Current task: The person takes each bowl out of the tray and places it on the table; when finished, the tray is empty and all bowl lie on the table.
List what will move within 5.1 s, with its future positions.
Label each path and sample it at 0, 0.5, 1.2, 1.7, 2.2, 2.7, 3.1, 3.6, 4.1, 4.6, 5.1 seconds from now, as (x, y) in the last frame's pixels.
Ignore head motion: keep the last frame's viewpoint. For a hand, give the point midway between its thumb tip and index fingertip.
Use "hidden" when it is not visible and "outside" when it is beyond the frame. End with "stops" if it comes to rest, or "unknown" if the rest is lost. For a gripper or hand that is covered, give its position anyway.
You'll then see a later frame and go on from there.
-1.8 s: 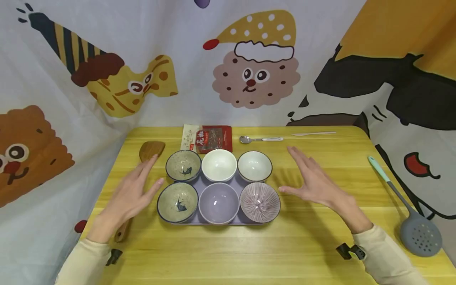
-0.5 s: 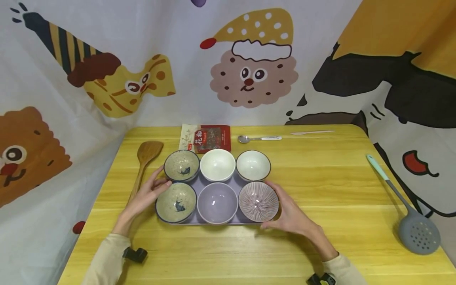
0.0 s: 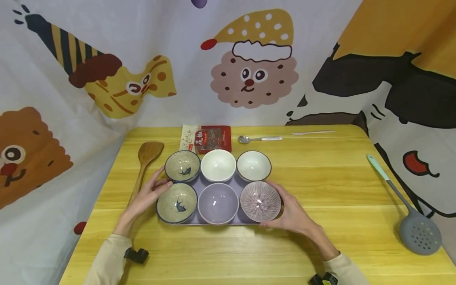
pink striped bowl: (261, 202) (274, 193) (310, 162) (331, 148) (349, 143) stops
right hand: (265, 203) (279, 195) (317, 165) (336, 150) (354, 144) (357, 143) (358, 139) (356, 127) (331, 126) (296, 137) (266, 158)

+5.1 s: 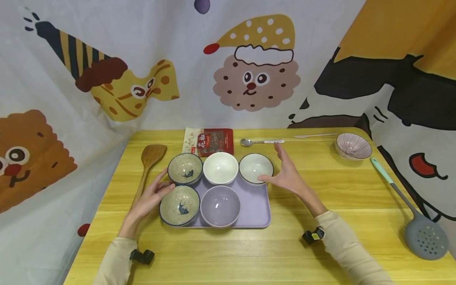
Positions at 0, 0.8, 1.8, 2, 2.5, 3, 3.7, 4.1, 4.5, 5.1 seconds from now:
white bowl with dark rim: (256, 169) (256, 169) (296, 165) (306, 167) (333, 175) (356, 181) (369, 184) (370, 181) stops
left hand: (170, 176) (171, 176) (176, 176) (178, 176) stops
right hand: (268, 160) (260, 169) (300, 167) (311, 169) (340, 177) (364, 182) (377, 186) (378, 184) (379, 182) (373, 163)

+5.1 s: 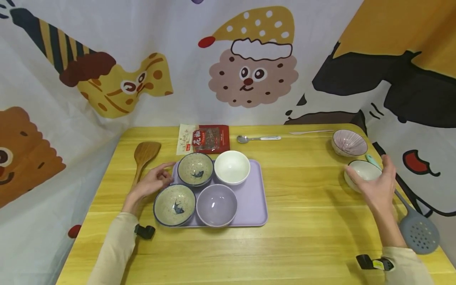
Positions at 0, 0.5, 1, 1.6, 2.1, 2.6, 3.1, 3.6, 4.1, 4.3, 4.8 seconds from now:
plain white bowl: (232, 168) (232, 168) (232, 168) (232, 168) (232, 168) (234, 168) (236, 168) (257, 151) (289, 138) (297, 137) (311, 139)
right hand: (370, 161) (328, 152) (282, 154) (249, 163) (240, 168) (238, 169) (239, 168) (261, 153) (292, 140) (300, 139) (312, 141)

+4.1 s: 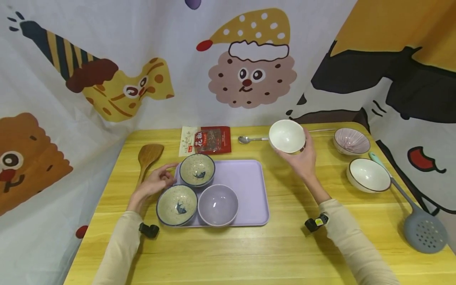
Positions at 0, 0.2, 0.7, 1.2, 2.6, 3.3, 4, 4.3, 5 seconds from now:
plain white bowl: (287, 137) (296, 136) (310, 138) (315, 139) stops
purple bowl: (218, 206) (218, 206) (218, 206) (218, 206) (218, 206) (218, 206) (218, 206) (219, 205) (227, 200)
right hand: (292, 139) (300, 138) (313, 140) (318, 140) (296, 139) (247, 174) (226, 207) (224, 206) (232, 201)

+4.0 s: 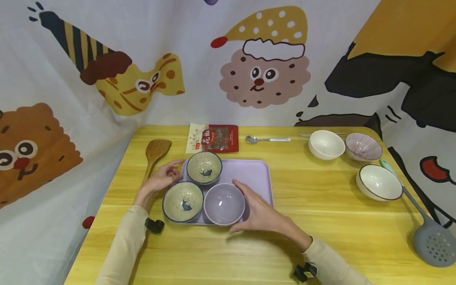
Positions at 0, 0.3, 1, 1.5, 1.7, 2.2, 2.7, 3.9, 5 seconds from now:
purple bowl: (224, 204) (225, 205) (233, 200) (261, 187) (276, 182) (311, 176) (330, 176) (338, 178) (338, 178)
right hand: (233, 207) (231, 206) (239, 201) (268, 191) (283, 186) (318, 181) (335, 180) (347, 183) (286, 155)

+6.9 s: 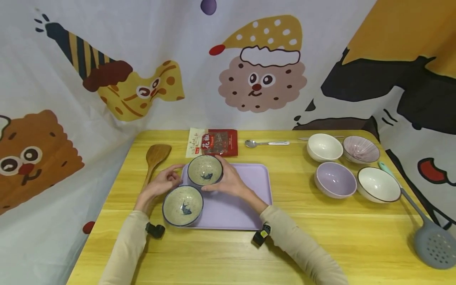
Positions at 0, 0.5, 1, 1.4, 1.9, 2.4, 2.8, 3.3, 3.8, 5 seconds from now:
beige bowl with blue fish: (205, 171) (219, 163) (248, 153) (267, 152) (283, 152) stops
right hand: (208, 171) (225, 163) (251, 155) (271, 155) (286, 154) (290, 152) (285, 150) (265, 153) (233, 165) (188, 208)

